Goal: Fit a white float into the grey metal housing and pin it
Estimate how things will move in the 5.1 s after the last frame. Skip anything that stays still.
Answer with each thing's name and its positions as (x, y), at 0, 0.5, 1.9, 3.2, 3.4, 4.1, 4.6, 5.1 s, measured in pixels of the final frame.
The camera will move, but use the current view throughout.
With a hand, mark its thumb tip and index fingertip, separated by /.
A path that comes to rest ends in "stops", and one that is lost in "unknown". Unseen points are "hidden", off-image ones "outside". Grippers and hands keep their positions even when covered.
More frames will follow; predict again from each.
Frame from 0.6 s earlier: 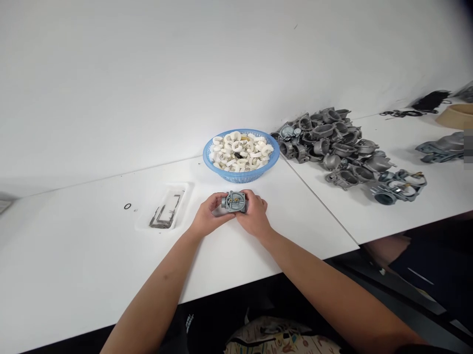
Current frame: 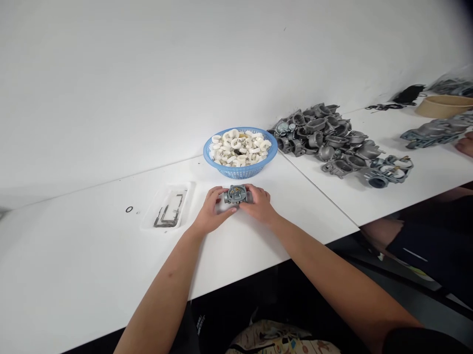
white plastic float: hidden hidden (267, 142) (232, 179) (235, 178) (238, 181) (234, 185) (235, 189)
left hand: (234, 208)/(229, 191) (229, 202)/(227, 193) (232, 203)/(230, 194) (231, 204)/(228, 193) (233, 207)/(227, 197) (232, 208)/(224, 201) stops
right hand: (241, 204)/(240, 189) (242, 205)/(245, 186) (267, 145)/(268, 147) (238, 179)/(236, 182) (242, 171)/(238, 179) (242, 171)/(240, 175) (235, 180)/(231, 178) (236, 190)/(227, 183)

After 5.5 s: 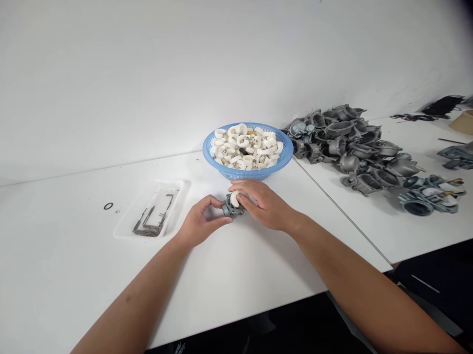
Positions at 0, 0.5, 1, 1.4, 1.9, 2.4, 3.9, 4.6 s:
grey metal carburetor housing: (234, 206) (238, 210) (236, 212) (234, 211) (231, 214) (224, 209) stops
white plastic float: (236, 199) (239, 202) (237, 204) (238, 204) (234, 203) (227, 200) (224, 199) (224, 203)
left hand: (231, 218)/(221, 209) (236, 224)/(227, 214) (236, 226)/(225, 217) (240, 227)/(230, 198) (242, 232)/(234, 194) (239, 227)/(224, 191) (224, 207)/(222, 191) (228, 211)/(227, 197)
right hand: (240, 197)/(227, 191) (243, 194)/(241, 198) (237, 192)/(229, 200) (237, 189)/(236, 199) (223, 200)/(231, 204) (223, 210)/(230, 197) (225, 217)/(223, 194) (226, 210)/(226, 191)

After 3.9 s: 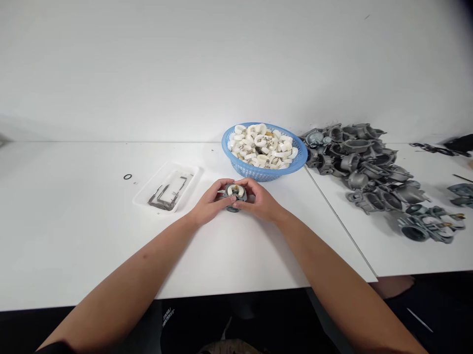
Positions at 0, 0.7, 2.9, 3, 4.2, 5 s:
grey metal carburetor housing: (235, 198) (234, 200) hidden (225, 205) (236, 200) (234, 198)
right hand: (234, 206)/(235, 186) (236, 200)/(238, 184) (170, 180)/(175, 183) (163, 167)/(172, 174) (250, 198)/(245, 198) (249, 200)/(249, 203)

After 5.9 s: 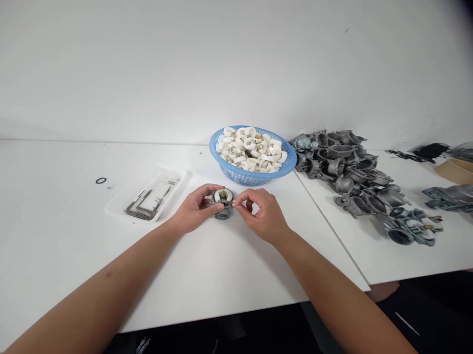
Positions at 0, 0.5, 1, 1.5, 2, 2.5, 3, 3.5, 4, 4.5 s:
right hand: (240, 205)/(237, 207) (240, 202)/(237, 204) (238, 197)/(233, 189) (238, 196)/(233, 192) (237, 196)/(235, 192) (236, 197)/(235, 193) stops

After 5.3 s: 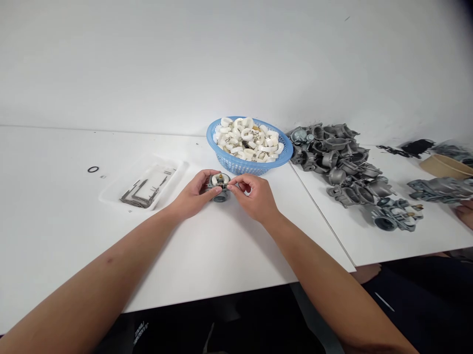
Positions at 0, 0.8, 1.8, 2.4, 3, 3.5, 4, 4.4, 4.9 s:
grey metal carburetor housing: (220, 187) (219, 187) (220, 188) (220, 188) (234, 205) (267, 218) (301, 218) (378, 219) (470, 222)
white plastic float: (220, 179) (219, 179) (220, 181) (221, 182) (234, 198) (268, 211) (303, 213) (388, 214) outside
left hand: (222, 187)/(220, 174) (222, 188)/(221, 174) (222, 190)/(219, 176) (224, 206)/(219, 180) (245, 216)/(230, 190) (279, 231)/(266, 202) (311, 229)/(294, 200) (306, 231)/(295, 208) (302, 232)/(294, 214)

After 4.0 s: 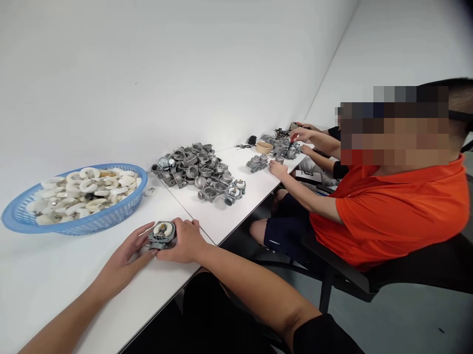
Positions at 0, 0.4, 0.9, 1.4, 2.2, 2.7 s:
grey metal carburetor housing: (162, 236) (201, 206) (261, 176) (252, 179) stops
white plastic float: (163, 230) (204, 201) (262, 173) (253, 177) hidden hidden
left hand: (157, 245)/(155, 224) (151, 250)/(155, 231) (150, 252)/(156, 236) (146, 256)/(156, 239) (145, 266)/(159, 242) (147, 262)/(160, 243)
right hand: (154, 258)/(169, 230) (191, 221)/(204, 202) (254, 180)/(265, 179) (247, 183)/(257, 181) (247, 182)/(256, 179) (247, 182)/(259, 176)

